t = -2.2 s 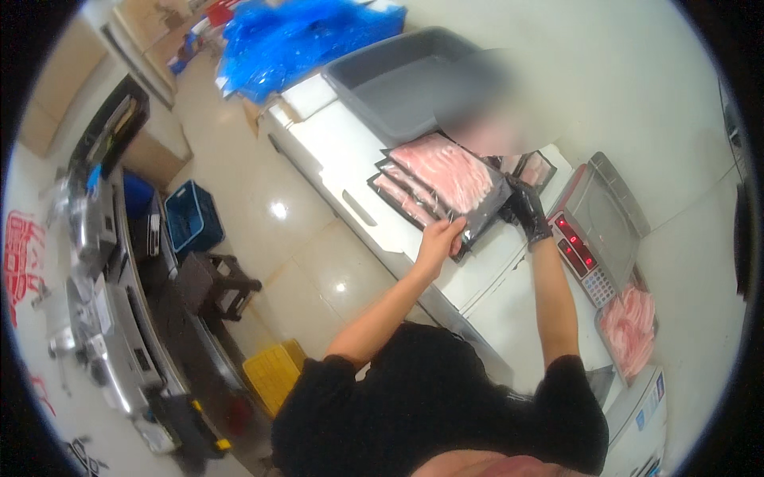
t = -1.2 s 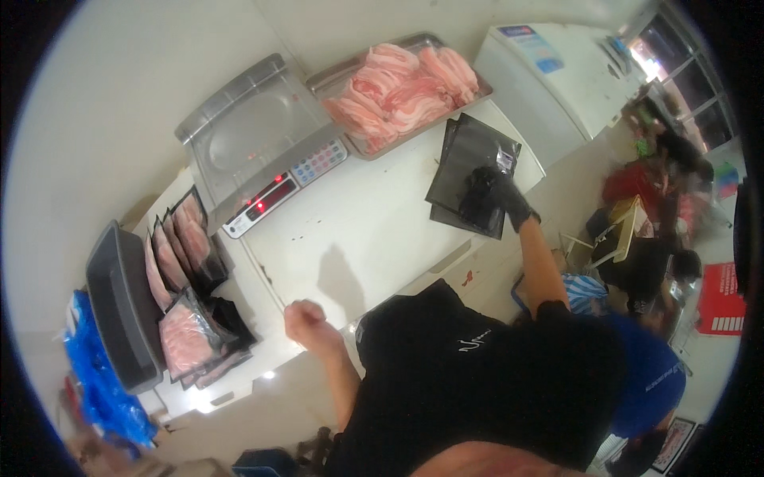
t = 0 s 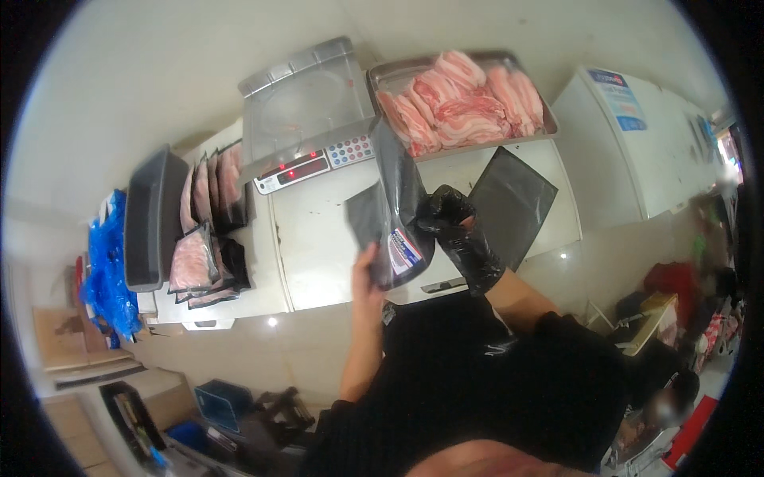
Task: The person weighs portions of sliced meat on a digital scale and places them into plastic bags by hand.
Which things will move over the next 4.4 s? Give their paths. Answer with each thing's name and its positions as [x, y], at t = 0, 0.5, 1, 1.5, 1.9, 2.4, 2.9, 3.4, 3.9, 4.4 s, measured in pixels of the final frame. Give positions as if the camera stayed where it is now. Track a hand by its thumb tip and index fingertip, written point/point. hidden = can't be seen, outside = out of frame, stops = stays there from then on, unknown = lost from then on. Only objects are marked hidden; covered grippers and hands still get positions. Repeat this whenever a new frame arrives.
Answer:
black plastic bag with label: [394, 209] [323, 237] [323, 237] [323, 237] [323, 237] [321, 240] [347, 234] [338, 243] stops
portion of pork belly slices: hidden hidden hidden hidden hidden hidden hidden hidden [423, 104] [448, 74]
left hand: [367, 243]/[374, 233] [313, 275]/[285, 265] [436, 245]/[433, 236] [390, 278]/[387, 276] [388, 229]/[378, 225] [370, 225]/[368, 222] [405, 246]/[404, 242] [399, 249]/[397, 246] stops
right hand: [426, 223]/[430, 208] [458, 238]/[453, 223] [410, 113]/[416, 102] [407, 119]/[411, 107] [406, 115]/[400, 97] [410, 114]/[411, 98] [428, 114]/[434, 110] [401, 116]/[401, 108] [418, 123]/[419, 114] [439, 85]/[437, 80]

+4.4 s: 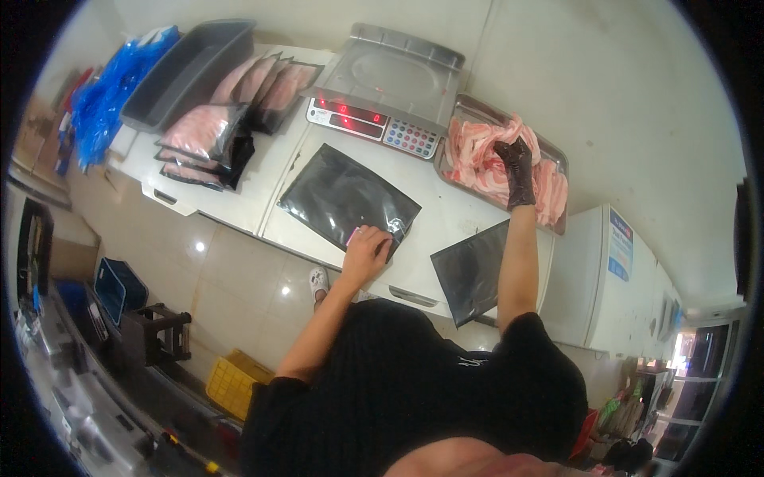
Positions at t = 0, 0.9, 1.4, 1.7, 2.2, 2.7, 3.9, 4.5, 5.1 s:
portion of pork belly slices: [511, 137] [445, 184] [495, 202] [448, 191] [439, 195] [393, 184] [458, 231] [479, 242] [427, 260]
left hand: [387, 243]/[387, 239] [434, 180]/[447, 182] [393, 171]/[395, 160] [424, 197]/[433, 189] [418, 202]/[426, 201] [380, 166]/[379, 157] [420, 220]/[415, 199] [394, 228]/[388, 217] [386, 235]/[384, 233]
right hand: [499, 139]/[499, 135] [440, 200]/[449, 186] [466, 220]/[467, 197] [437, 208]/[447, 194] [434, 225]/[437, 204] [453, 246]/[458, 217] [454, 212]/[420, 193] [459, 238]/[437, 227] [417, 258]/[400, 237]

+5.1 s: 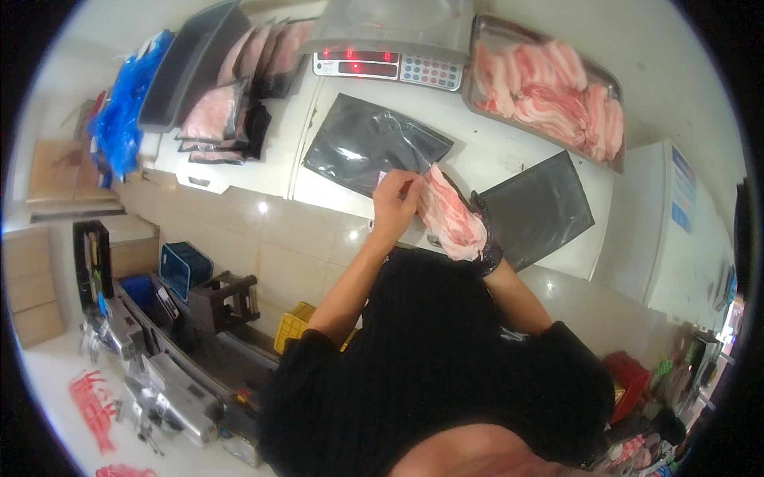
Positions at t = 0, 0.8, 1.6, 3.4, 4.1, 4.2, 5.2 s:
black plastic bag with label: [375, 148] [378, 143] [359, 143] [384, 147] [386, 150] [386, 150] [375, 141]
portion of pork belly slices: [450, 215] [405, 162] [371, 148] [364, 148] stops
portion of pork belly slices: hidden hidden hidden [495, 64] [517, 75] [518, 98] [365, 122]
left hand: [420, 182]/[418, 180] [434, 202]/[433, 197] [427, 210]/[424, 203] [408, 200]/[404, 197] [402, 221]/[396, 219] [419, 213]/[411, 210] [419, 206]/[402, 209]
right hand: [456, 205]/[436, 182] [416, 169]/[407, 153] [417, 158]/[414, 146] [487, 76]/[504, 61] [536, 79]/[527, 72] [537, 115]/[526, 108] [409, 156]/[408, 150]

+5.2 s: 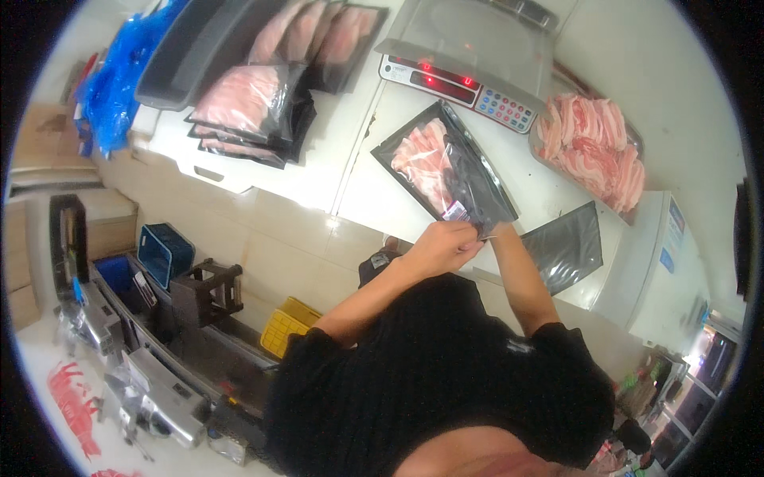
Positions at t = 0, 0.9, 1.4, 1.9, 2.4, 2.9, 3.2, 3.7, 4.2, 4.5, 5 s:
black plastic bag with label: [444, 169] [457, 175] [457, 175] [457, 175] [451, 177] [454, 173] [457, 171] [450, 172] [452, 176] [459, 177] [457, 171]
portion of pork belly slices: hidden [547, 124] [542, 109] [533, 96] [529, 120] [509, 254] [461, 188] [462, 151] [462, 140] [455, 126] hidden
left hand: [480, 244]/[464, 244] [415, 196]/[398, 199] [434, 220]/[421, 224] [443, 234]/[430, 238] [481, 246]/[467, 247] [475, 224]/[471, 225] [477, 226]/[472, 229] [475, 246]/[462, 247] [398, 199]/[385, 202] [381, 189]/[368, 191] [372, 185]/[362, 191]
right hand: [452, 178]/[449, 170] [558, 129]/[564, 124] [538, 117]/[550, 116] [526, 92]/[536, 98] [534, 112]/[528, 104] [525, 274]/[517, 259] [476, 213]/[468, 198] [462, 187]/[464, 174] [475, 201]/[477, 188] [464, 176]/[466, 165] [479, 174]/[482, 161]

